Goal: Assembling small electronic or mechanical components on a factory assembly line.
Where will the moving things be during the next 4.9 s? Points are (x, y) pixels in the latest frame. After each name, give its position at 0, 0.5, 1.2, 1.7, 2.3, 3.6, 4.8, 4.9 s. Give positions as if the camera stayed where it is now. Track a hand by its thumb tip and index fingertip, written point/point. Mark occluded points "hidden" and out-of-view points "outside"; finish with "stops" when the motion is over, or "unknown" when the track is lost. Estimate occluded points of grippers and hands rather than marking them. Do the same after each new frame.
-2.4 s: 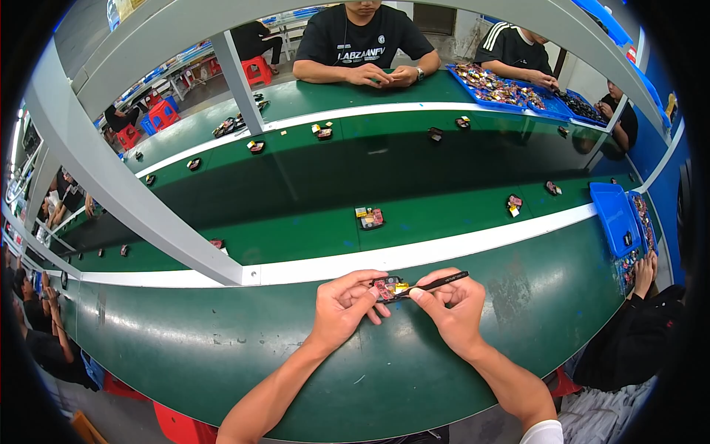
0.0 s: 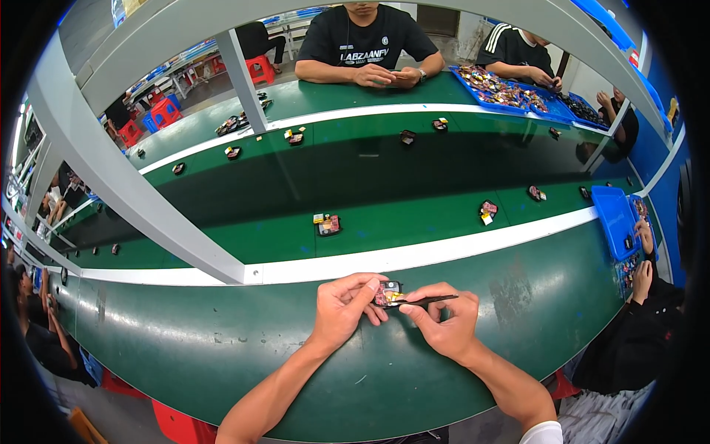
black tweezers: (426, 300) (424, 305) (413, 315) (425, 286) stops
small black circuit module with battery: (388, 293) (386, 296) (385, 296) (375, 273) (237, 233) stops
small black circuit module with battery: (327, 224) (327, 224) (327, 224) (327, 224) (285, 231) (384, 291) stops
left hand: (375, 282)/(387, 279) (374, 285)/(385, 281) (383, 296)/(381, 287) (368, 264)/(364, 258) (274, 220)/(266, 249) (377, 284)/(376, 283) stops
right hand: (405, 305)/(412, 299) (403, 307)/(407, 305) (398, 311)/(397, 313) (413, 289)/(418, 285) (413, 287)/(416, 280) (408, 295)/(416, 286) stops

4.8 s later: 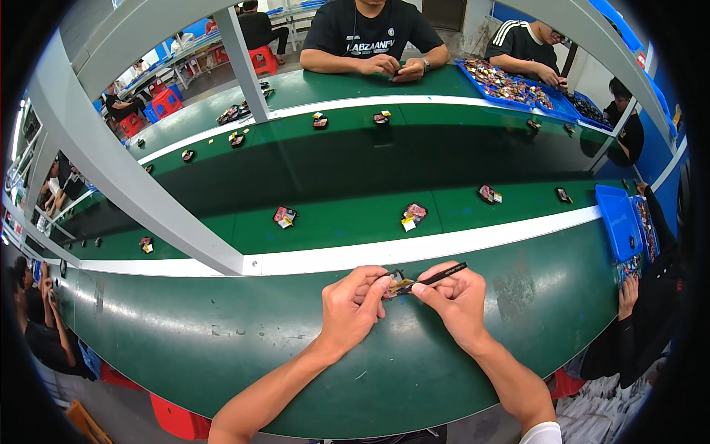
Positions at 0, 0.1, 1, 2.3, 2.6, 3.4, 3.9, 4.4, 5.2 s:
black tweezers: (435, 277) (435, 278) (429, 287) (426, 300) (419, 300) (434, 279) (442, 268) (454, 263) (465, 256)
small black circuit module with battery: (395, 284) (395, 285) (392, 286) (390, 284) (391, 289) (307, 197) stops
small black circuit module with battery: (414, 215) (414, 215) (414, 215) (414, 215) (414, 215) (356, 212) (349, 228) (418, 263) (431, 264)
left hand: (386, 281)/(386, 275) (386, 280)/(386, 274) (382, 281)/(393, 268) (385, 280)/(393, 272) (382, 281)/(387, 273) (357, 218)/(362, 210) (333, 221)/(335, 220) (408, 262)/(407, 255) (421, 262)/(421, 254)
right hand: (417, 286)/(424, 278) (417, 288)/(422, 280) (412, 293)/(419, 287) (409, 300)/(415, 299) (405, 300)/(408, 297) (420, 281)/(426, 271) (430, 275)/(436, 267) (441, 269)/(447, 262) (448, 264)/(454, 257)

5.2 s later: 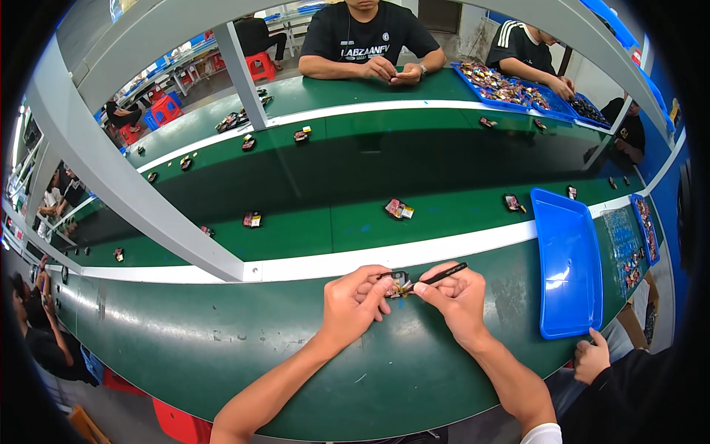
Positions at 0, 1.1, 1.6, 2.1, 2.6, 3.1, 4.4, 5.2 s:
black tweezers: (437, 276) (438, 284) (439, 283) (439, 293) (450, 269) (447, 268) (457, 257) (464, 251)
small black circuit module with battery: (397, 284) (411, 275) (416, 272) (427, 273) (331, 202) (293, 194) stops
small black circuit module with battery: (398, 209) (398, 209) (398, 209) (398, 209) (398, 209) (399, 207) (447, 253) (443, 252)
left hand: (388, 282)/(389, 273) (393, 274)/(397, 268) (397, 271)/(400, 266) (402, 270)/(403, 267) (294, 195)/(292, 197) (358, 199)/(350, 204) (416, 256)/(413, 250) (419, 253)/(418, 247)
right hand: (418, 285)/(425, 277) (421, 287)/(427, 280) (422, 288)/(428, 284) (422, 290)/(426, 289) (438, 270)/(444, 263) (438, 271)/(443, 264) (443, 263)/(449, 257) (446, 260)/(451, 254)

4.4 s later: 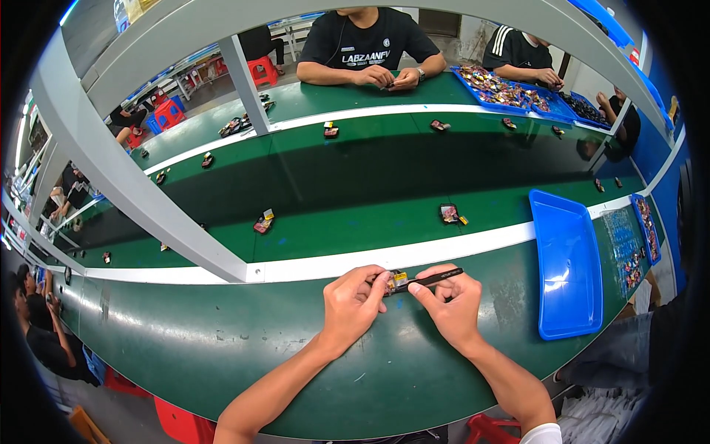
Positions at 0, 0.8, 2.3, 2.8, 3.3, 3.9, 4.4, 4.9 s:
black tweezers: (430, 279) (439, 272) (432, 281) (434, 284) (441, 269) (444, 266) (444, 259) (437, 267)
small black circuit module with battery: (395, 282) (402, 277) (405, 273) (409, 273) (327, 208) (306, 214) stops
small black circuit module with battery: (449, 213) (449, 213) (449, 213) (449, 213) (449, 213) (421, 219) (412, 259) (397, 262)
left hand: (386, 276)/(384, 270) (390, 272)/(391, 266) (393, 268)/(399, 263) (399, 269)/(401, 264) (307, 202)/(305, 202) (388, 212)/(381, 212) (379, 243)/(378, 246) (383, 257)/(381, 259)
right hand: (415, 285)/(422, 278) (419, 282)/(425, 274) (417, 286)/(424, 283) (417, 285)/(422, 280) (429, 271)/(434, 263) (431, 271)/(437, 263) (433, 266)/(440, 257) (424, 274)/(430, 267)

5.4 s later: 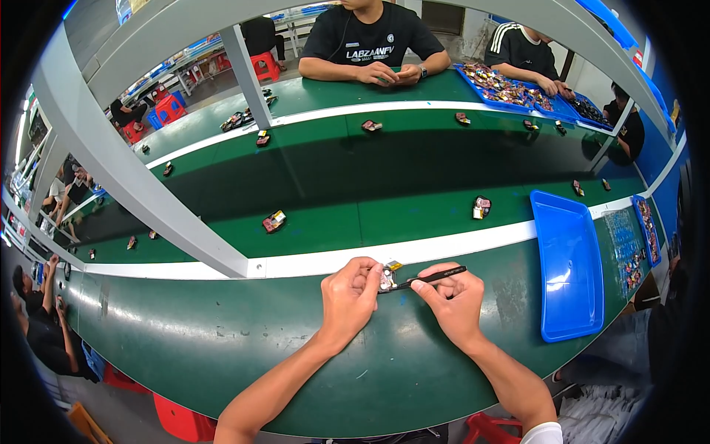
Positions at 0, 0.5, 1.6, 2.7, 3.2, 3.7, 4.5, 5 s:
black tweezers: (430, 277) (438, 270) (433, 278) (426, 282) (438, 279) (418, 295) (413, 302) (408, 304)
small black circuit module with battery: (386, 277) (389, 271) (390, 280) (386, 288) (375, 286) (372, 285) (373, 287) (366, 287)
left hand: (380, 267)/(378, 268) (380, 271)/(385, 256) (378, 277)/(388, 265) (378, 283)/(390, 272) (371, 278)/(380, 268) (372, 279)/(381, 268) (380, 288)/(382, 273) (378, 285)/(379, 275)
right hand: (417, 281)/(423, 275) (424, 277)/(429, 267) (414, 284)/(420, 278) (408, 290)/(415, 282) (416, 286)/(425, 278) (400, 297)/(406, 291) (396, 301)/(399, 299) (391, 304)/(395, 301)

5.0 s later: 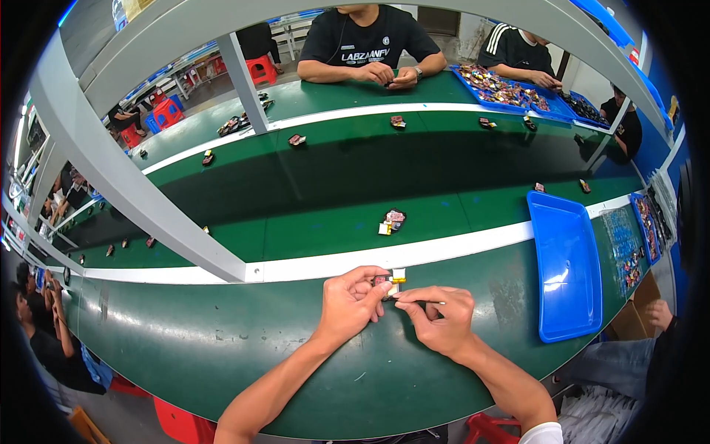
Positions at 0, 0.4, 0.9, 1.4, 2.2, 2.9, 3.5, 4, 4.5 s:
black tweezers: (419, 301) (413, 304) (427, 281) (425, 283) (429, 281) (430, 278) (432, 278) (425, 289) (427, 289)
small black circuit module with battery: (389, 282) (396, 287) (310, 202) (291, 212) stops
small black circuit module with battery: (393, 222) (393, 222) (393, 222) (379, 228) (394, 291) (391, 291) (392, 287) stops
left hand: (388, 285)/(389, 275) (387, 284)/(384, 277) (297, 200)/(289, 200) (362, 219)/(365, 209) (378, 279)/(379, 278) (381, 283)/(381, 280) (379, 281)/(386, 271) (376, 280)/(386, 270) (375, 280)/(382, 267)
right hand: (403, 301)/(407, 298) (401, 302)/(403, 301) (415, 281)/(420, 274) (412, 285)/(418, 276) (412, 289)/(417, 280) (411, 288)/(417, 281) (412, 286)/(417, 278) (407, 293)/(413, 286) (409, 291)/(416, 286)

